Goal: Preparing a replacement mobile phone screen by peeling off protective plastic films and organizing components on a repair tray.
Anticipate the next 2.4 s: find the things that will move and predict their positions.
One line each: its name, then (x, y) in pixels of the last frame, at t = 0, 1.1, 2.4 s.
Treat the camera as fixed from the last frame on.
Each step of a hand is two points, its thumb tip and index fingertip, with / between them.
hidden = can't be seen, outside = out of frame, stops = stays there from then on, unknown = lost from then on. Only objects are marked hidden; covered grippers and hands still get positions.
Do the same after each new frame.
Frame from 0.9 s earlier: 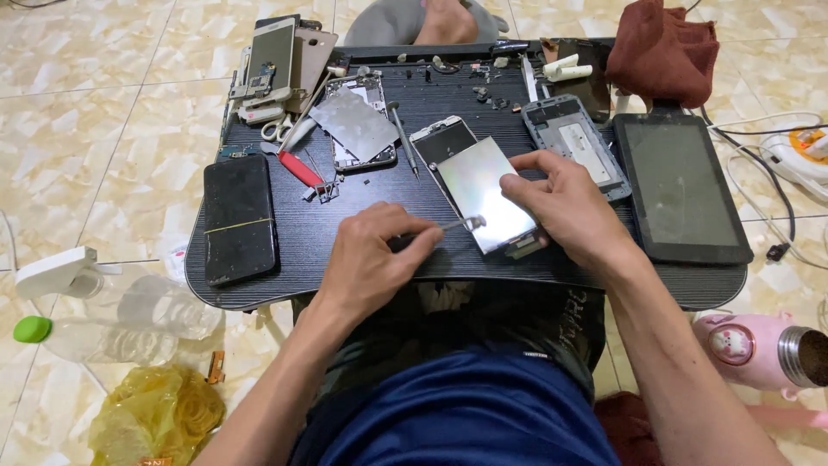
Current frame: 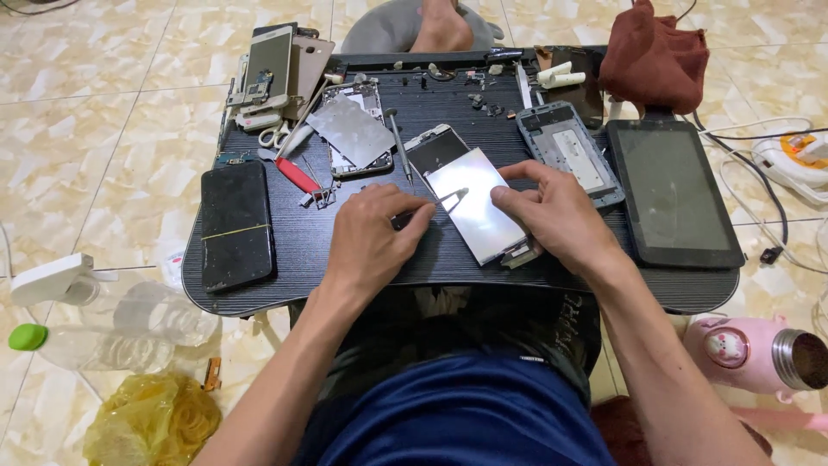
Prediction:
silver-backed phone screen panel: (477, 205) (480, 206) (468, 187)
thin metal tweezers: (433, 203) (449, 185) (409, 187)
left hand: (429, 205)/(430, 210) (448, 185)/(449, 192) (406, 190)/(408, 192)
right hand: (496, 194)/(501, 177) (497, 197)/(495, 180) (464, 208)/(466, 205)

